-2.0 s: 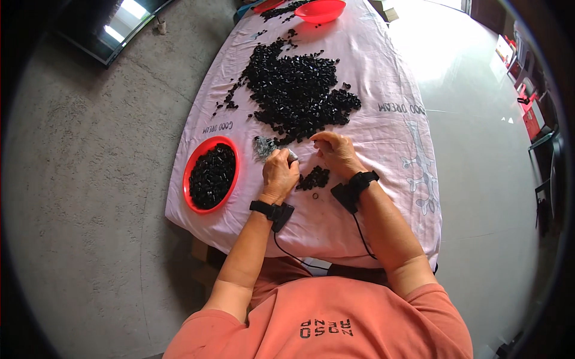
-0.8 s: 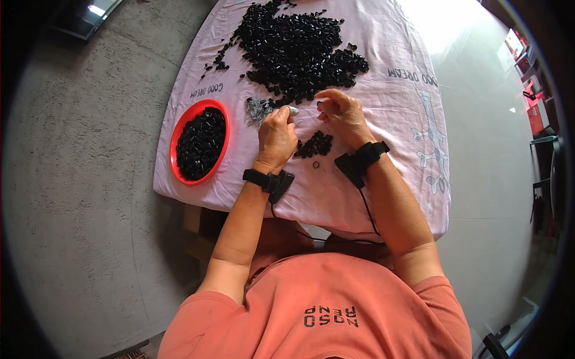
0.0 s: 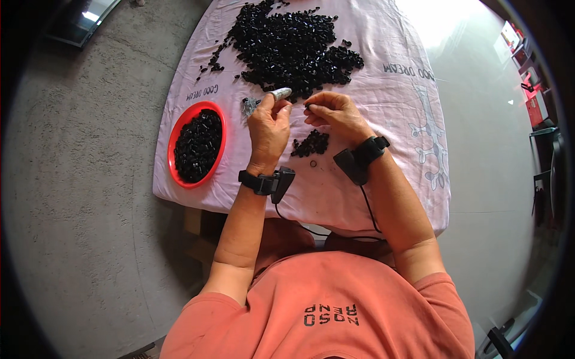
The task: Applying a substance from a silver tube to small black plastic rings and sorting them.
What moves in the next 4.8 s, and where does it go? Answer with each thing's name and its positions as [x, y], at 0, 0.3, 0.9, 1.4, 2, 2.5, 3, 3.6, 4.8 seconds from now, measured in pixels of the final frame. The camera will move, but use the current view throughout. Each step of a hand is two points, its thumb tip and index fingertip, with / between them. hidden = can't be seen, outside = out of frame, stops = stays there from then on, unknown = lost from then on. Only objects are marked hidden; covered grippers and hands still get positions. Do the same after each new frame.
small silver tube: [281, 93] [267, 114] [280, 126] [281, 125] [292, 133] [291, 114] [281, 100] [283, 99] [286, 103]
small black plastic ring: hidden [285, 132] hidden hidden [297, 142] [301, 119] stops
left hand: [287, 106]/[288, 95] [274, 120]/[274, 115] [281, 131]/[280, 130] [285, 132]/[284, 131] [291, 139]/[290, 136] [295, 120]/[297, 119] [290, 110]/[289, 104] stops
right hand: [311, 106]/[304, 104] [310, 110]/[307, 107] [310, 111]/[305, 109] [309, 117]/[307, 115] [310, 116]/[307, 114] [304, 120]/[301, 119] [304, 115]/[297, 113] [302, 118]/[298, 115] [302, 116]/[299, 118]

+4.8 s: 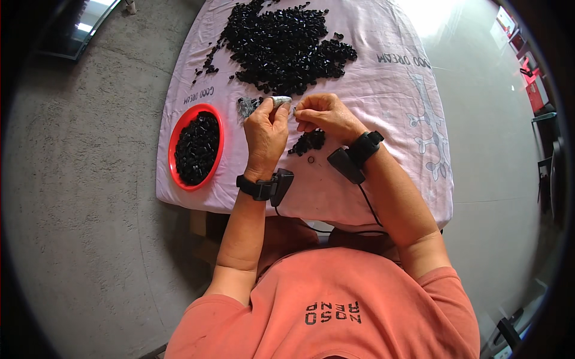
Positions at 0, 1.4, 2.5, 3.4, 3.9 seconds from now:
small silver tube: [280, 101] [275, 122] [280, 109] [281, 107] [289, 102]
left hand: [286, 106]/[285, 104] [279, 129]/[275, 125] [285, 114]/[287, 111] [285, 112]/[288, 108] [294, 115]/[294, 103]
right hand: [297, 113]/[294, 115] [298, 110]/[297, 113] [294, 115]/[293, 117] [295, 116]/[294, 108] [298, 110]/[302, 103]

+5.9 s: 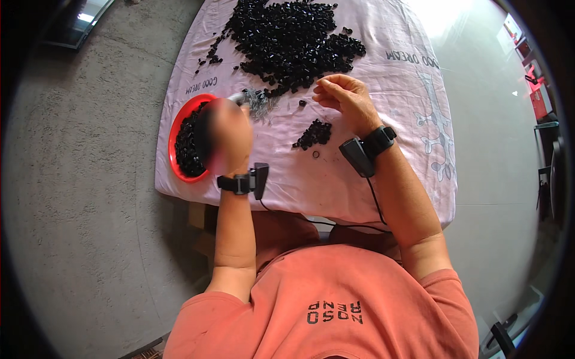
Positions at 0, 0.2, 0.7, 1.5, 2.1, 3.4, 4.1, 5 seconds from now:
small silver tube: [236, 98] [192, 119] [284, 103] [287, 102] [287, 86] [298, 85] [301, 96] [292, 84]
small black plastic ring: [302, 103] [302, 103] [302, 103] [302, 103] [306, 103] [307, 103] [313, 89] [308, 92]
left hand: [243, 107]/[240, 100] [202, 124]/[196, 122] [284, 110]/[284, 107] [287, 107]/[287, 105] [296, 102]/[292, 93] [302, 101]/[298, 91] [299, 105]/[301, 98] [300, 85]/[301, 85]
right hand: [322, 82]/[317, 84] [316, 87]/[312, 87] [318, 101]/[316, 98] [319, 97]/[313, 97] [309, 103]/[303, 102] [310, 106]/[307, 105] [318, 88]/[313, 90] [313, 92]/[308, 95]

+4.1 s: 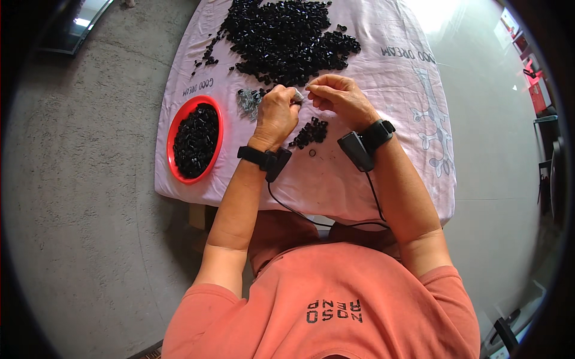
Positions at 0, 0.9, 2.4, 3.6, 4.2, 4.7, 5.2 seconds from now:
small silver tube: [296, 95] [286, 84] [289, 83] [295, 87] [294, 89] [303, 86] [304, 86]
small black plastic ring: [307, 88] [302, 91] [302, 92] [300, 95] [299, 96] hidden hidden
left hand: [294, 104]/[296, 97] [294, 85]/[296, 84] [296, 88]/[295, 86] [299, 103]/[299, 90] [294, 102]/[297, 91] [301, 100]/[304, 92] [302, 101]/[306, 91]
right hand: [312, 86]/[308, 89] [307, 90]/[303, 94] [305, 95]/[302, 93] [305, 98]/[297, 80] [303, 97]/[295, 91] [307, 93]/[300, 94] [306, 93]/[302, 98]

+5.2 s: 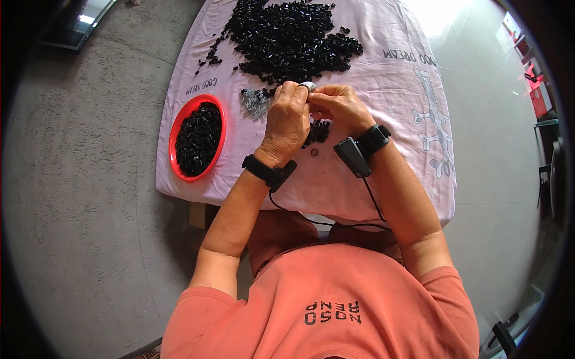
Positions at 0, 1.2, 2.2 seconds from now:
small silver tube: [307, 86] [303, 83] [261, 95]
left hand: [305, 101]/[309, 91] [303, 94]/[304, 88] [261, 100]/[262, 95]
right hand: [309, 93]/[305, 98] [309, 92]/[303, 83] [323, 80]/[320, 76]

